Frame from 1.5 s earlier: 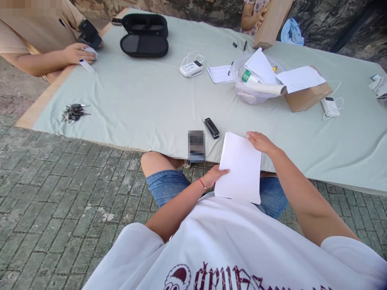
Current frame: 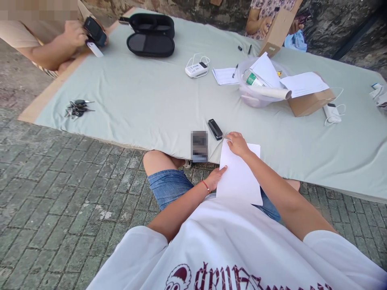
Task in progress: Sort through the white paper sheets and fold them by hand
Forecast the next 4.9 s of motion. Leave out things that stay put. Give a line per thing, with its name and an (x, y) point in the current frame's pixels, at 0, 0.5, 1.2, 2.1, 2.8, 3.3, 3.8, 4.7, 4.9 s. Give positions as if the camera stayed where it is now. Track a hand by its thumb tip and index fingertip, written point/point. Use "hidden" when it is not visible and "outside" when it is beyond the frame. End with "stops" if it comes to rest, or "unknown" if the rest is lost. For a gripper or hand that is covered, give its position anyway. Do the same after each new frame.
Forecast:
right hand: (228, 141)/(225, 137) (230, 142)/(225, 138) (247, 144)/(244, 138) (254, 177)/(252, 182) (258, 158)/(258, 157) (258, 156)/(258, 159) (258, 157)/(257, 159) (236, 141)/(233, 135) (233, 141)/(229, 138)

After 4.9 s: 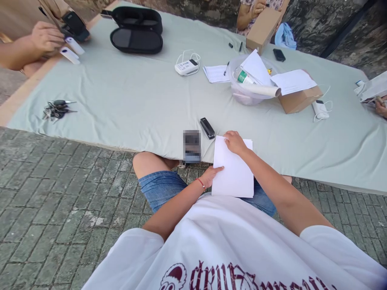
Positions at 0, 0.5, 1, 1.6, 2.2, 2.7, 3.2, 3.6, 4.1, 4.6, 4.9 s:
stack of white paper sheets: (233, 167) (233, 168) (234, 168) (232, 164) (233, 158) stops
left hand: (226, 167)/(225, 168) (224, 164)/(223, 168) (225, 165)/(226, 168) (220, 173)/(220, 171) (219, 176)/(218, 178) (190, 166)/(190, 167) (188, 158)/(190, 161) (162, 126)/(160, 120) (166, 124)/(161, 120) stops
right hand: (226, 139)/(222, 136) (222, 138)/(219, 137) (222, 140)/(220, 138) (225, 131)/(224, 134) (225, 127)/(226, 130) stops

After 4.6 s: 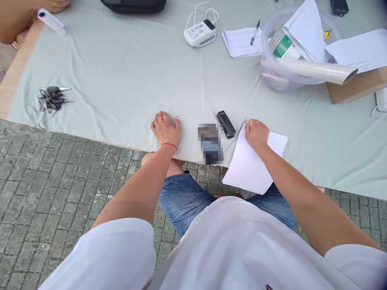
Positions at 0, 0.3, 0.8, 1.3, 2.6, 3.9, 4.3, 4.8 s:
left hand: (176, 118)/(169, 113) (176, 119)/(169, 113) (177, 119)/(169, 112) (176, 119)/(169, 112) (202, 135)/(200, 126) (183, 138)/(189, 139) stops

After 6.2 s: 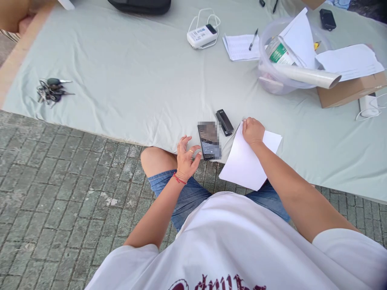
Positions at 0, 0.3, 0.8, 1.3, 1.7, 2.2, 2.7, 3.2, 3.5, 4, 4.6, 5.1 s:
stack of white paper sheets: (250, 157) (249, 158) (249, 158) (250, 158) (250, 158) (250, 158) (254, 158) (264, 175) (255, 170) (247, 167) (246, 168) (250, 166)
left hand: (200, 152)/(201, 149) (206, 156)/(206, 151) (205, 145)/(204, 140) (192, 137)/(194, 132) (189, 136)/(191, 133) (189, 136)/(191, 133) (190, 159)/(191, 155) (244, 193)/(244, 180) (238, 183)/(239, 181) (235, 175)/(234, 173) (234, 171)/(234, 170) (230, 182)/(225, 185)
right hand: (246, 121)/(245, 125) (246, 121)/(245, 125) (246, 121)/(245, 125) (245, 121)/(245, 125) (246, 121)/(246, 125) (246, 121)/(246, 125) (247, 126)/(248, 131) (257, 140)/(258, 148) (263, 137)/(262, 139) (273, 183)/(268, 183) (262, 184)/(260, 178) (266, 180)/(265, 174)

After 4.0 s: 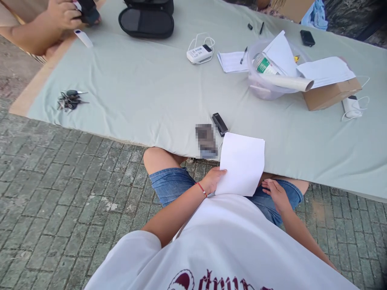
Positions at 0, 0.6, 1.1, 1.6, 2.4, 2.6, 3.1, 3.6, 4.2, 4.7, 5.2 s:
stack of white paper sheets: (241, 164) (241, 166) (244, 164) (246, 163) (249, 162) (252, 161) (247, 163) (245, 164) (259, 160) (251, 162) (246, 164)
left hand: (230, 171)/(230, 170) (230, 168)/(229, 168) (226, 178)/(221, 181) (225, 174)/(224, 171) (221, 172)/(217, 165) (221, 174)/(219, 169) (225, 173)/(225, 177) (224, 171)/(217, 175) (221, 172)/(216, 168) (223, 169)/(225, 174) (225, 170)/(225, 174)
right hand: (267, 179)/(264, 180) (256, 180)/(255, 176) (260, 176)/(259, 171) (260, 180)/(259, 175) (264, 182)/(263, 176) (267, 181)/(266, 176) (261, 183)/(259, 176) (259, 183)/(257, 177) (275, 178)/(277, 172) (263, 183)/(261, 177) (260, 185)/(259, 179)

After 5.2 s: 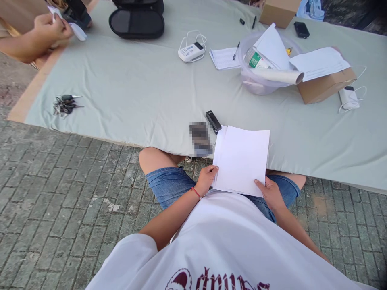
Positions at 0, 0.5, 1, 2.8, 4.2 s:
stack of white paper sheets: (241, 160) (242, 160) (254, 157) (254, 157) (244, 158)
left hand: (220, 167)/(220, 171) (219, 164)/(214, 171) (219, 166)/(215, 163) (219, 169)/(221, 168) (219, 168)/(216, 160)
right hand: (255, 181)/(255, 175) (256, 180)/(255, 174) (271, 175)/(272, 169) (280, 173)/(280, 167) (269, 175)/(267, 175)

